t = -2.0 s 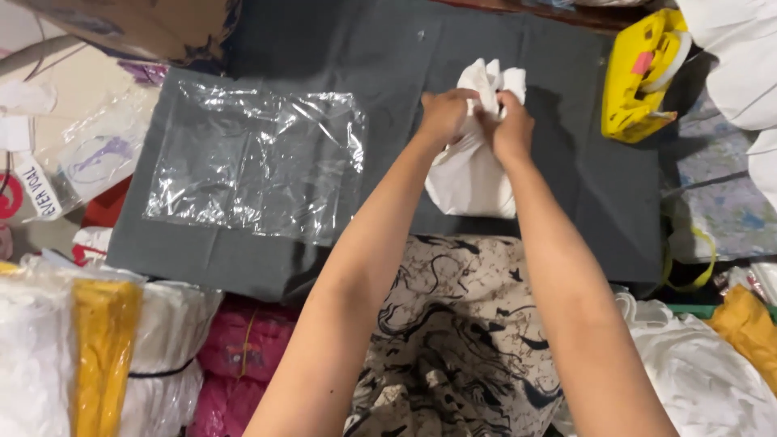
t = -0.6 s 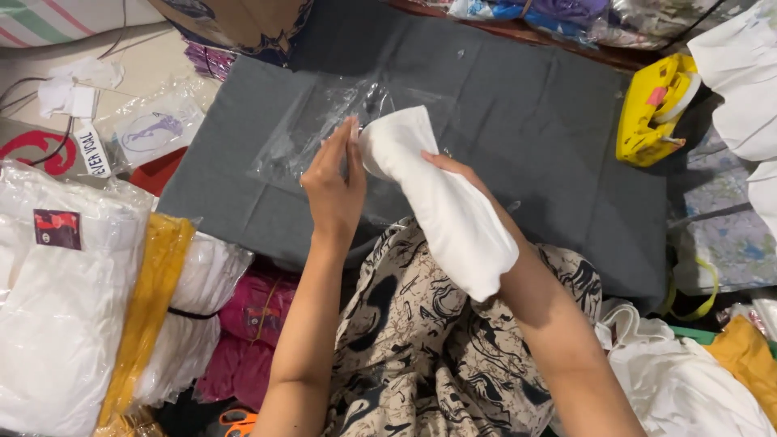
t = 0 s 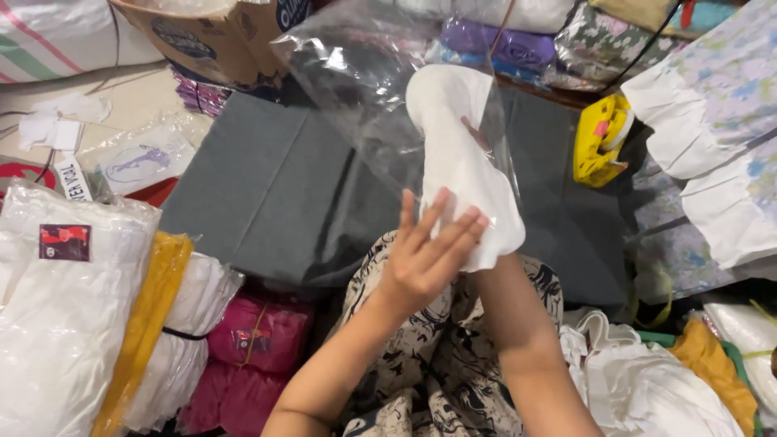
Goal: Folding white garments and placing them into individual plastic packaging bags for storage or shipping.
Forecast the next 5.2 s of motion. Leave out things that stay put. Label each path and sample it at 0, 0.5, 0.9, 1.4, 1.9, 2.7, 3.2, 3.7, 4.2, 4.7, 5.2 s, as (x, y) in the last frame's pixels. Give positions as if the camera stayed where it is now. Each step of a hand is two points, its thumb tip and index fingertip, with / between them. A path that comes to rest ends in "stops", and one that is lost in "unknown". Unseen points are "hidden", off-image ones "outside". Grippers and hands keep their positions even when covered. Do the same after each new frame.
folded white garment with red tag: (461, 164) (515, 174) (511, 185) (472, 225) (483, 249) (501, 197) (509, 193) (521, 193) (477, 240) (496, 213) (515, 195)
clear plastic bag: (407, 121) (504, 154) (483, 173) (444, 200) (420, 197) (502, 149) (511, 168) (493, 157) (421, 173) (444, 162) (491, 172)
left hand: (476, 235)/(486, 220) (472, 247)/(383, 194) (518, 343)/(435, 271) (319, 198)/(323, 162) (268, 234)/(269, 200) (472, 258)/(455, 233) (474, 270)/(482, 266) (462, 278)/(422, 210) (328, 203)/(316, 162) (403, 243)/(366, 181) (494, 292)/(446, 247)
right hand: (430, 165)/(431, 161) (460, 147)/(459, 139) (493, 150)/(487, 134) (464, 184)/(468, 169) (478, 237)/(487, 210) (526, 144)/(531, 154) (547, 154)/(536, 163) (551, 173)/(540, 160) (467, 230)/(479, 212) (515, 191)/(515, 187) (546, 146)/(544, 149)

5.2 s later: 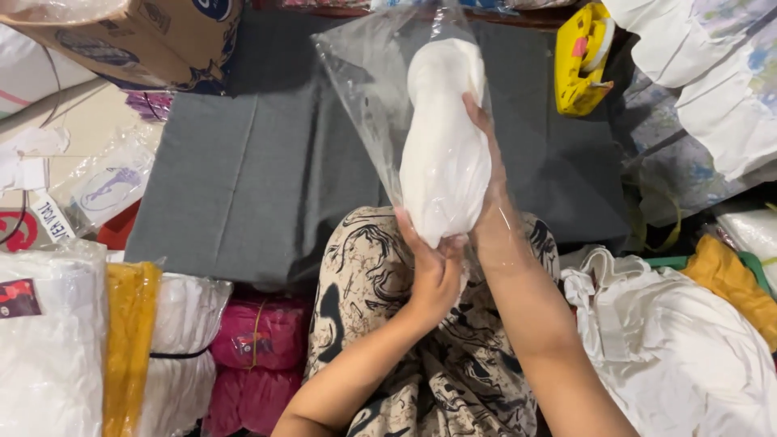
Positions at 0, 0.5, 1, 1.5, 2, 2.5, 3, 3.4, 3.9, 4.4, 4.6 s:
folded white garment with red tag: (444, 143) (405, 183) (423, 206) (497, 122) (431, 123) (440, 84) (444, 116) (431, 122) (434, 124) (422, 112) (408, 96)
clear plastic bag: (425, 121) (430, 168) (430, 207) (415, 126) (378, 57) (419, 72) (433, 98) (428, 107) (430, 112) (422, 115) (421, 107)
left hand: (459, 249)/(396, 213) (307, 216)/(267, 128) (274, 193)/(285, 185) (211, 205)/(245, 148) (290, 66)/outside (365, 55)/(400, 59) (347, 86)/(364, 101) (375, 104)/(355, 103) (366, 116)/(350, 101) (363, 104)/(332, 95) (365, 106)/(333, 94)
right hand: (453, 80)/(473, 82) (411, 213)/(409, 182) (427, 220)/(425, 195) (483, 126)/(531, 82) (442, 115)/(458, 79) (427, 77)/(443, 49) (428, 114)/(426, 92) (428, 91)/(422, 83) (414, 121)/(411, 93) (390, 135)/(382, 109) (380, 121)/(371, 96)

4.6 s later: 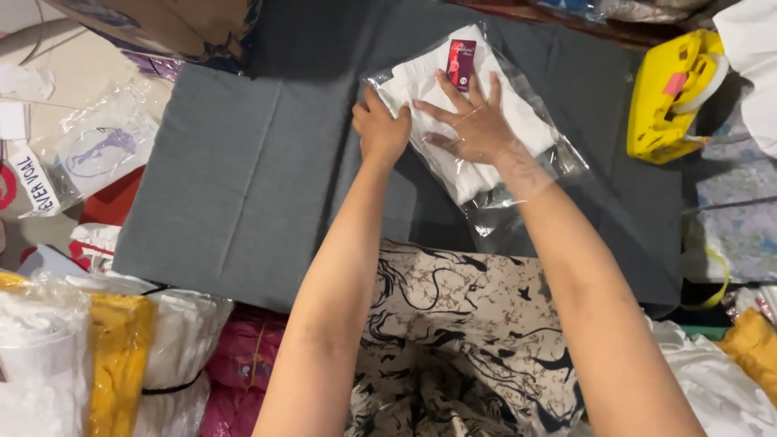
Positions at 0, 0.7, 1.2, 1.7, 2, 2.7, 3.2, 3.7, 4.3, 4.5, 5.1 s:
folded white garment with red tag: (465, 115) (486, 122) (493, 166) (500, 160) (503, 175) (493, 148) (475, 154) (468, 142) (444, 101) (445, 111) (451, 98)
clear plastic bag: (476, 127) (492, 139) (499, 173) (506, 160) (507, 159) (487, 134) (468, 136) (463, 124) (453, 113) (463, 128) (466, 116)
left hand: (406, 111)/(369, 88) (441, 141)/(419, 101) (444, 110)/(451, 82) (431, 105)/(426, 74) (427, 108)/(420, 76) (439, 158)/(444, 125) (556, 209)/(545, 167) (520, 194)/(521, 166) (537, 196)/(550, 160) (483, 140)/(464, 114) (416, 132)/(373, 92)
right hand: (425, 143)/(417, 106) (470, 160)/(471, 120) (473, 189)/(466, 152) (465, 178)/(477, 139) (468, 192)/(484, 153) (462, 163)/(464, 132) (458, 204)/(437, 177) (443, 169)/(447, 125) (437, 124)/(430, 95) (490, 139)/(484, 104) (566, 137)/(585, 111)

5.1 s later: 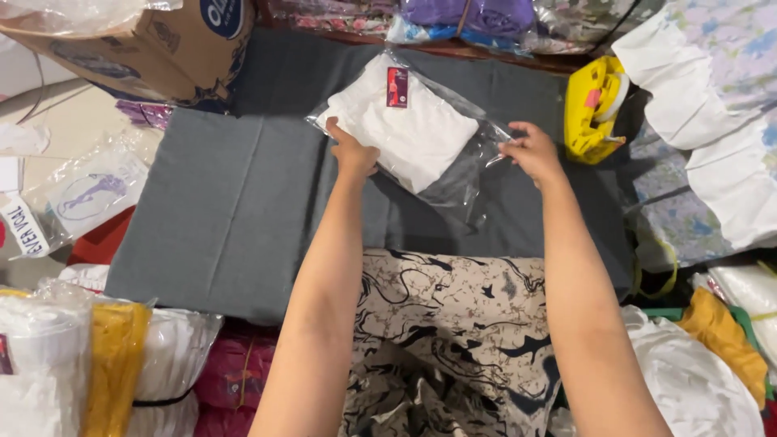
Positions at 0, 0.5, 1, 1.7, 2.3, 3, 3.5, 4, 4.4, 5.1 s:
folded white garment with red tag: (398, 121) (410, 124) (427, 133) (432, 150) (430, 158) (434, 164) (429, 160) (437, 116) (437, 108) (438, 124)
clear plastic bag: (413, 136) (414, 143) (428, 155) (434, 168) (433, 177) (436, 183) (431, 179) (440, 140) (439, 130) (439, 143)
left hand: (371, 152)/(330, 120) (359, 145)/(336, 117) (363, 199)/(354, 166) (384, 167)/(362, 148) (417, 245)/(425, 220) (417, 220)/(420, 212) (402, 218)/(399, 210) (388, 223)/(387, 218) (385, 171)/(370, 156) (382, 171)/(365, 172)
right hand: (499, 147)/(512, 126) (492, 168)/(493, 176) (492, 189)/(492, 188) (482, 192)/(482, 165) (469, 240)/(450, 231) (477, 243)/(465, 236) (459, 222)/(455, 219) (473, 228)/(472, 227) (494, 165)/(507, 166) (509, 164)/(508, 172)

